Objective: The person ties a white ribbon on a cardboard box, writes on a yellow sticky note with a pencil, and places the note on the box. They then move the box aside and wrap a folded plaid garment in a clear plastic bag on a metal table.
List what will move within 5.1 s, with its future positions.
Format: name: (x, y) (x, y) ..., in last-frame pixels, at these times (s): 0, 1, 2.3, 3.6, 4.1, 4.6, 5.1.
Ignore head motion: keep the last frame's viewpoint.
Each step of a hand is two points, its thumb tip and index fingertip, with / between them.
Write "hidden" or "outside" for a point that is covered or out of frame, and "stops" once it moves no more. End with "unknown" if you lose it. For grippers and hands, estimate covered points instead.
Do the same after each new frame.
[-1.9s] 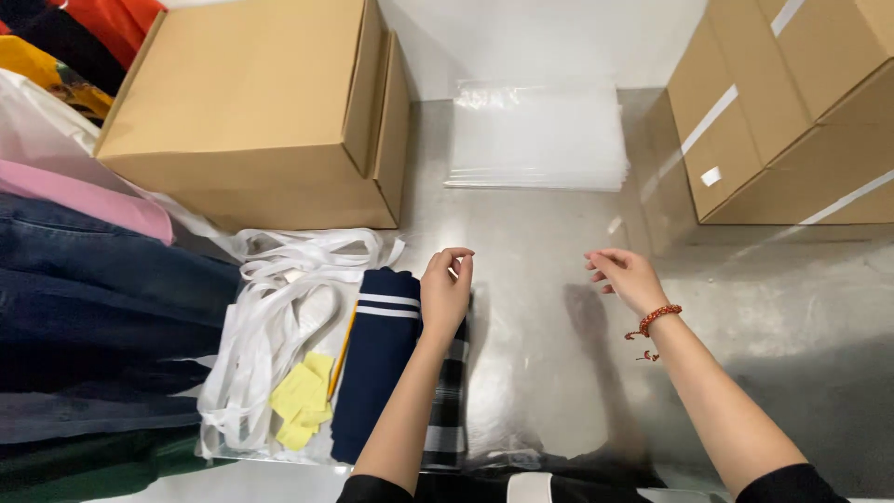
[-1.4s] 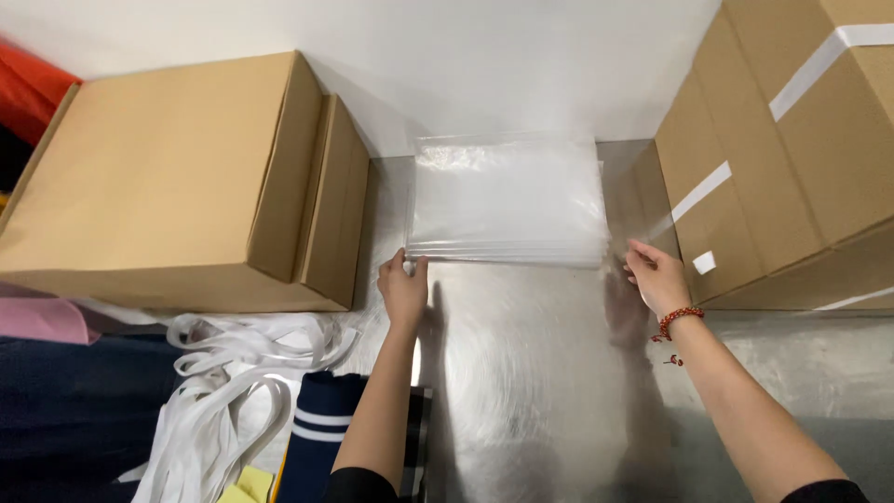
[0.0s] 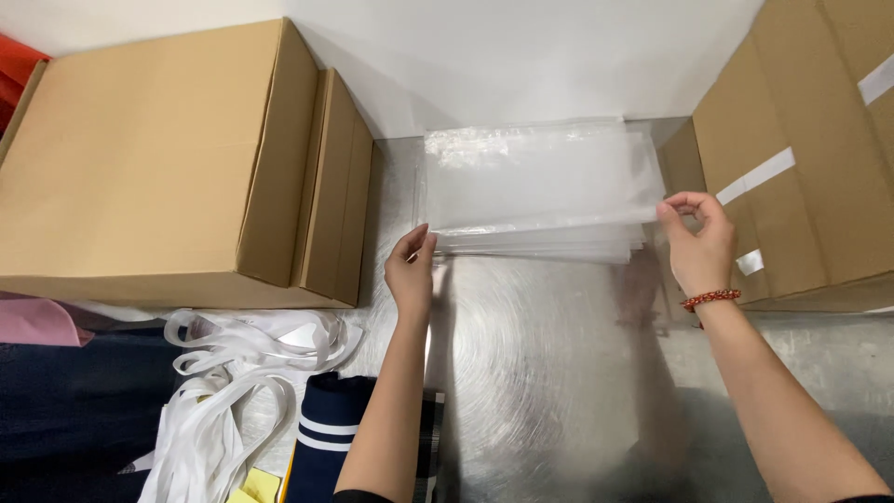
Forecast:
clear plastic zip bag: (542, 177) (540, 275) (543, 346) (597, 357) (574, 356) (571, 353) (569, 345)
left hand: (433, 239)/(427, 229) (433, 253)/(399, 212) (506, 471)/(503, 444) (517, 481)/(520, 484) (472, 462)/(474, 463) (514, 488)/(496, 452) (524, 448)/(532, 418)
right hand: (663, 210)/(669, 206) (694, 225)/(679, 229) (695, 406)/(682, 406) (520, 464)/(521, 479) (608, 420)/(597, 426) (712, 411)/(697, 414) (729, 411)/(702, 422)

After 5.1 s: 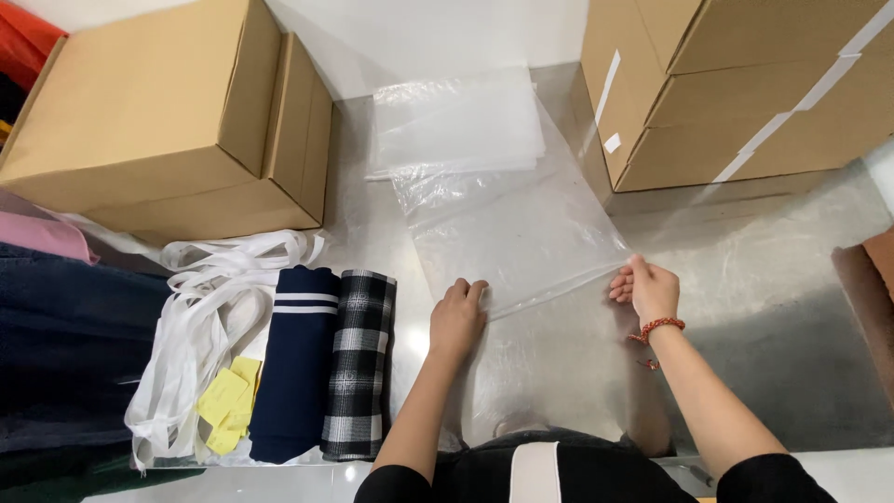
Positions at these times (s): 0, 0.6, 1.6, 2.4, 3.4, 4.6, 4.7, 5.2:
clear plastic zip bag: (508, 226) (507, 220) (492, 177) (496, 203) (506, 217) stops
rolled black-and-white plaid garment: (359, 363) (359, 363) (359, 363) (359, 363) (405, 375) (635, 289) (631, 288) (600, 298)
left hand: (479, 314)/(482, 286) (482, 276)/(490, 253) (463, 273)/(484, 244) (453, 261)/(433, 241) (416, 339)/(382, 343) (611, 343)/(571, 276) (602, 346)/(564, 294) (538, 352)/(524, 319)
right hand: (639, 256)/(622, 274) (468, 241)/(466, 206) (427, 212)/(445, 138) (499, 283)/(519, 224) (422, 363)/(429, 350) (625, 273)/(650, 262) (626, 271)/(643, 263) (641, 269)/(629, 264)

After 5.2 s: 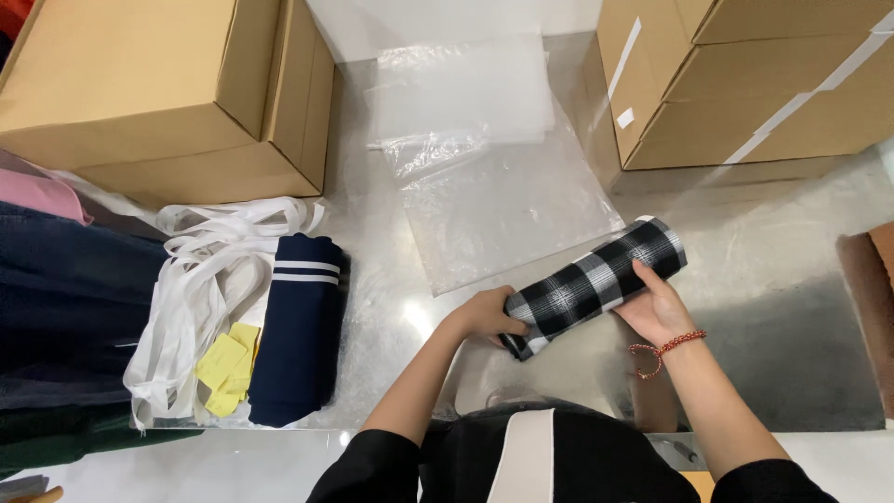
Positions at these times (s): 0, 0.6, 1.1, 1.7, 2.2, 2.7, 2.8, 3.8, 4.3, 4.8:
clear plastic zip bag: (503, 198) (503, 198) (507, 193) (510, 196) (505, 194) (508, 192) (505, 190) (472, 204) (475, 200) (483, 175)
rolled black-and-white plaid garment: (592, 286) (569, 299) (570, 296) (569, 300) (563, 282) (532, 262) (531, 263) (472, 199) (478, 205) (493, 184)
left hand: (528, 338)/(517, 305) (496, 320)/(499, 284) (470, 276)/(469, 268) (468, 281)/(471, 282) (460, 269)/(478, 240) (464, 281)/(479, 255) (468, 277)/(483, 255) (486, 285)/(502, 250) (474, 264)/(478, 222) (504, 225)/(509, 202)
right hand: (636, 259)/(624, 254) (580, 317)/(578, 260) (576, 322)/(557, 274) (577, 323)/(559, 280) (565, 307)/(559, 263) (539, 284)/(558, 242) (569, 306)/(605, 256) (533, 223)/(516, 231) (517, 206)/(486, 231) (514, 176)/(507, 202)

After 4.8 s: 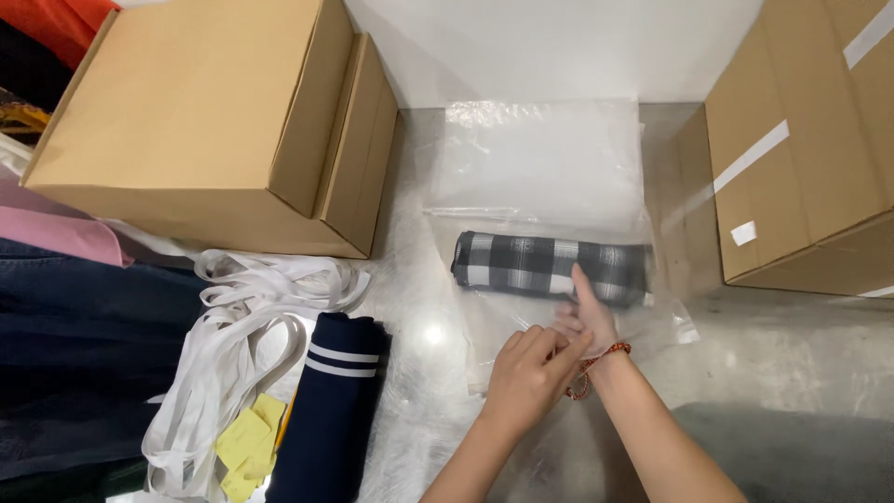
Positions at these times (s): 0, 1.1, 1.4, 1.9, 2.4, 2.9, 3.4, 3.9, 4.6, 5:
clear plastic zip bag: (556, 286) (543, 248) (547, 243) (548, 242) (539, 227) (536, 236) (529, 266) (545, 272) (550, 268) (542, 270)
rolled black-and-white plaid garment: (552, 268) (530, 212) (531, 201) (523, 188) (500, 150) (502, 150) (502, 150) (513, 172) (505, 180) (505, 180)
left hand: (578, 358)/(589, 336) (486, 316)/(446, 299) (478, 315)/(453, 294) (474, 309)/(466, 293) (474, 302)/(466, 285) (470, 313)/(463, 297) (447, 325)/(429, 300) (492, 260)/(465, 222) (501, 245)/(488, 215) (508, 253)/(488, 229)
right hand: (580, 268)/(565, 290) (543, 228)/(545, 228) (546, 229)/(557, 235) (521, 241)/(506, 205) (455, 228)/(449, 191) (555, 290)/(564, 246) (573, 430)/(569, 383) (549, 213)/(552, 169) (568, 233)/(575, 199) (535, 250)/(538, 216)

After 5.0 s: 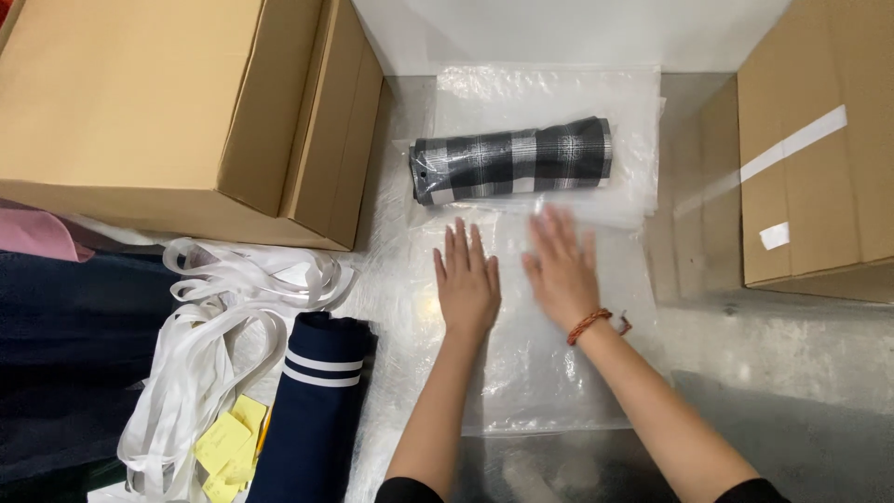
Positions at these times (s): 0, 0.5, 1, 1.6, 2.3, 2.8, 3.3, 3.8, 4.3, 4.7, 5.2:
clear plastic zip bag: (531, 277) (527, 305) (499, 299) (497, 293) (505, 297) (509, 317) (508, 294) (517, 279) (488, 256) (478, 249) (475, 192)
rolled black-and-white plaid garment: (511, 161) (511, 161) (511, 161) (511, 161) (511, 161) (511, 161) (511, 161) (511, 161) (511, 161) (511, 161) (476, 182)
left hand: (494, 256)/(474, 226) (444, 328)/(420, 296) (564, 432)/(566, 383) (613, 412)/(623, 387) (568, 421)/(572, 417) (395, 446)/(396, 446) (401, 327)/(387, 301) (405, 266)/(407, 268) (377, 197)/(386, 205) (363, 178)/(374, 189) (289, 124)/(303, 129)
right hand: (525, 254)/(531, 216) (603, 330)/(625, 289) (602, 384)/(615, 350) (635, 400)/(633, 411) (645, 399)/(642, 413) (663, 406)/(662, 430) (651, 329)/(648, 317) (616, 261)/(625, 256) (634, 223)/(617, 233) (599, 219)/(594, 222) (679, 119)/(669, 132)

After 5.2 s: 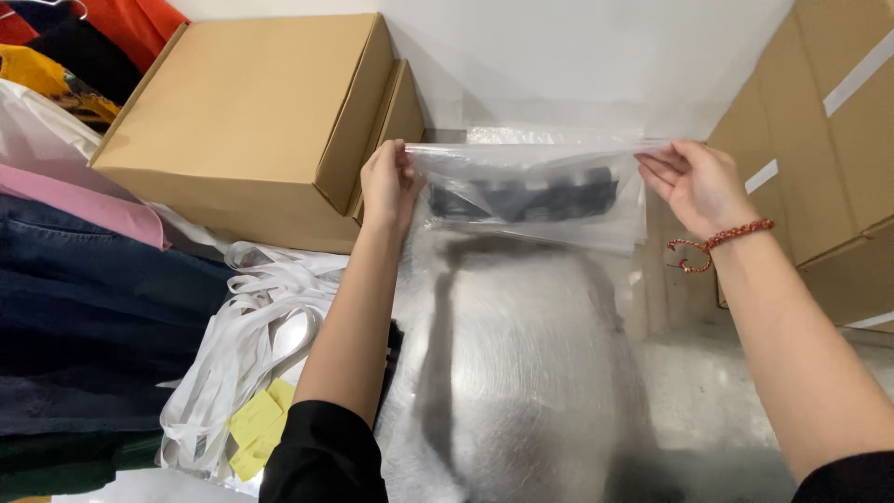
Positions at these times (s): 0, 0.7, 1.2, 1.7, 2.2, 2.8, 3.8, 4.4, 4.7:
clear plastic zip bag: (528, 193) (546, 328) (556, 346) (554, 339) (560, 341) (558, 331) (559, 327) (552, 331) (548, 335)
rolled black-and-white plaid garment: (522, 197) (541, 294) (547, 312) (552, 309) (559, 341) (558, 333) (552, 327) stops
left hand: (395, 143)/(404, 147) (446, 369)/(445, 381) (455, 348)/(436, 346) (473, 277)/(466, 293) (483, 293)/(479, 295) (459, 273)/(464, 275) (569, 362)/(543, 292) (548, 380)/(549, 324) (487, 340)/(448, 302)
right hand: (676, 142)/(669, 150) (653, 374)/(655, 382) (672, 362)/(681, 369) (623, 277)/(626, 281) (625, 280)/(629, 283) (649, 263)/(643, 269) (572, 303)/(577, 287) (545, 368)/(562, 311) (623, 339)/(659, 307)

